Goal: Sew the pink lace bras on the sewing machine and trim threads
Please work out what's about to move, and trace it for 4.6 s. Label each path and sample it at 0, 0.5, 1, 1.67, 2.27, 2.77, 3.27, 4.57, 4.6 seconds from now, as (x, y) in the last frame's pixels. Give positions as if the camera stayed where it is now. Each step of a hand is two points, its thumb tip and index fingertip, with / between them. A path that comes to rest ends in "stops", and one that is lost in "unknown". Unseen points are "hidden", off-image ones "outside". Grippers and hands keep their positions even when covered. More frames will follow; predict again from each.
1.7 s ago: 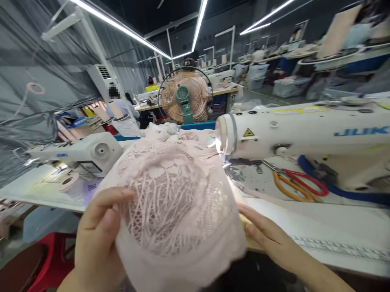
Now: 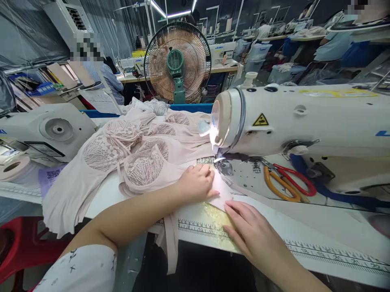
pink lace bra: (158, 173) (158, 171) (158, 168) (160, 165) (160, 161) (157, 160) (154, 164) (160, 192) (160, 192)
left hand: (220, 194)/(212, 172) (222, 187)/(213, 169) (217, 184)/(211, 173) (208, 183)/(209, 184) (205, 173)/(205, 173) (202, 167)/(203, 167) (187, 168)/(192, 163) (157, 156)/(160, 154) (163, 156)/(167, 155)
right hand: (226, 223)/(223, 206) (220, 223)/(221, 204) (214, 218)/(216, 197) (213, 214)/(212, 195) (213, 214)/(212, 197) (213, 215)/(212, 197) (153, 241)/(154, 215) (215, 192)/(215, 194) (211, 193)/(213, 194)

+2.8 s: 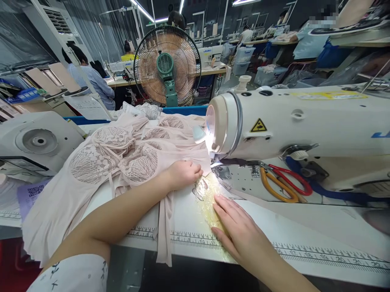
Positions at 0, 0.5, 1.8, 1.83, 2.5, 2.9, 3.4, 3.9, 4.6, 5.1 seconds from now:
pink lace bra: (152, 169) (149, 174) (157, 204) (157, 203) (162, 198) (162, 199) (163, 196) (164, 194) stops
left hand: (199, 174)/(200, 173) (184, 175)/(188, 169) (152, 165)/(154, 163) (158, 165)/(162, 163) (197, 155)/(193, 161) (208, 202)/(209, 182) (207, 192)/(209, 176) (208, 194)/(211, 177) (208, 194)/(212, 177) (206, 190)/(206, 181)
right hand: (214, 226)/(212, 205) (151, 263)/(152, 232) (215, 199)/(215, 202) (210, 201)/(213, 202) (197, 209)/(197, 189) (202, 205)/(205, 186) (219, 222)/(215, 203) (217, 226)/(212, 207) (217, 226)/(212, 207) (212, 217)/(209, 196)

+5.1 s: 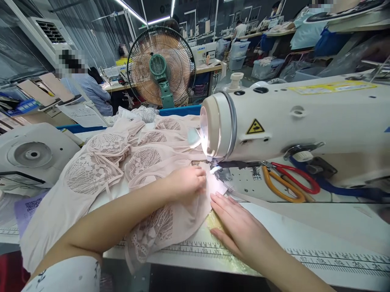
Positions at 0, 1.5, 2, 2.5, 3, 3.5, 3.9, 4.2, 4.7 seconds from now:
pink lace bra: (163, 199) (163, 175) (160, 176) (158, 176) (156, 177) (154, 173) stops
left hand: (206, 195)/(206, 184) (199, 178)/(207, 176) unknown
right hand: (214, 224)/(209, 201) (213, 212)/(212, 192) (228, 206)/(226, 201) (217, 213)/(216, 196) (218, 218)/(213, 198) (219, 221)/(214, 200) stops

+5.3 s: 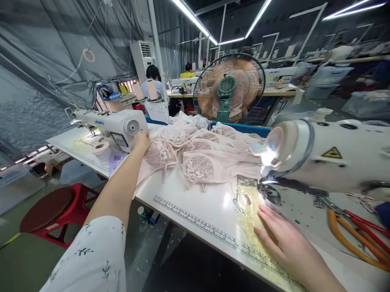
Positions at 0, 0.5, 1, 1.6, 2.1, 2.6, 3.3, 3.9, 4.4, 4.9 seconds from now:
pink lace bra: (155, 154) (159, 146) (217, 206) (199, 178) (207, 178) (203, 186) (197, 186) (199, 183) (199, 179) (200, 177)
left hand: (152, 136)/(147, 134) (157, 122)/(153, 128) (156, 192)/(173, 178) (178, 175)/(180, 167) (188, 178)/(190, 174) (216, 200)/(216, 209) (266, 252)/(267, 233) (263, 216)/(256, 198) (265, 205)/(256, 191) (248, 207)/(259, 202)
right hand: (257, 227)/(256, 210) (256, 220)/(253, 202) (265, 220)/(255, 207) (264, 219)/(255, 210) (263, 198)/(263, 206) (268, 211)/(265, 218) (268, 266)/(260, 245) (257, 249)/(250, 228) (255, 236)/(250, 219) (245, 218)/(241, 204)

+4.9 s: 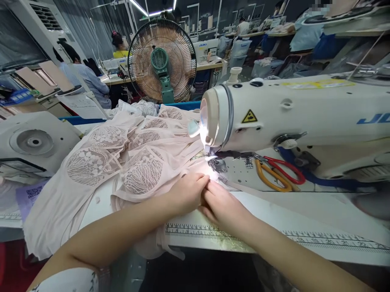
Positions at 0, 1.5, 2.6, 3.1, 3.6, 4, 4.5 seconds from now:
pink lace bra: (154, 178) (152, 175) (148, 172) (144, 190) (151, 193) (157, 190) (154, 192)
left hand: (201, 191)/(209, 181) (191, 178)/(204, 178) (169, 184)/(178, 174) (123, 181)/(129, 173) (137, 162)/(140, 163) (195, 154)/(187, 156) (204, 184)/(205, 178)
right hand: (201, 204)/(195, 191) (232, 216)/(226, 204) (140, 260)/(142, 232) (208, 259)/(202, 272) (219, 190)/(210, 192) (195, 202)/(190, 190) (196, 199)/(189, 187)

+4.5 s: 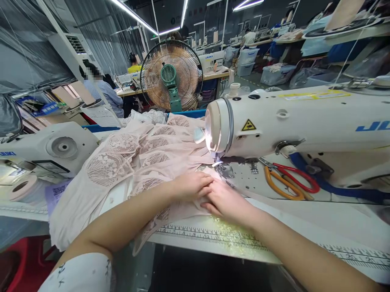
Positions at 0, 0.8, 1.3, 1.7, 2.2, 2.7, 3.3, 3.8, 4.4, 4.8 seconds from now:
pink lace bra: (163, 195) (161, 193) (163, 190) (162, 186) (162, 175) (164, 173) (160, 169) (152, 173) stops
left hand: (211, 189)/(212, 183) (213, 189)/(211, 180) (209, 182)/(212, 173) (212, 198)/(216, 190) (204, 179)/(210, 176) (185, 178)/(187, 176) (165, 191)/(168, 177) (163, 185)/(167, 179) (95, 152)/(94, 160) unknown
right hand: (203, 204)/(196, 192) (217, 216)/(209, 198) (215, 207)/(209, 190) (220, 203)/(216, 189) (218, 203)/(214, 187) (218, 204)/(214, 188) (217, 208)/(214, 191) (220, 211)/(216, 194) (220, 211)/(215, 193) (217, 208)/(211, 193)

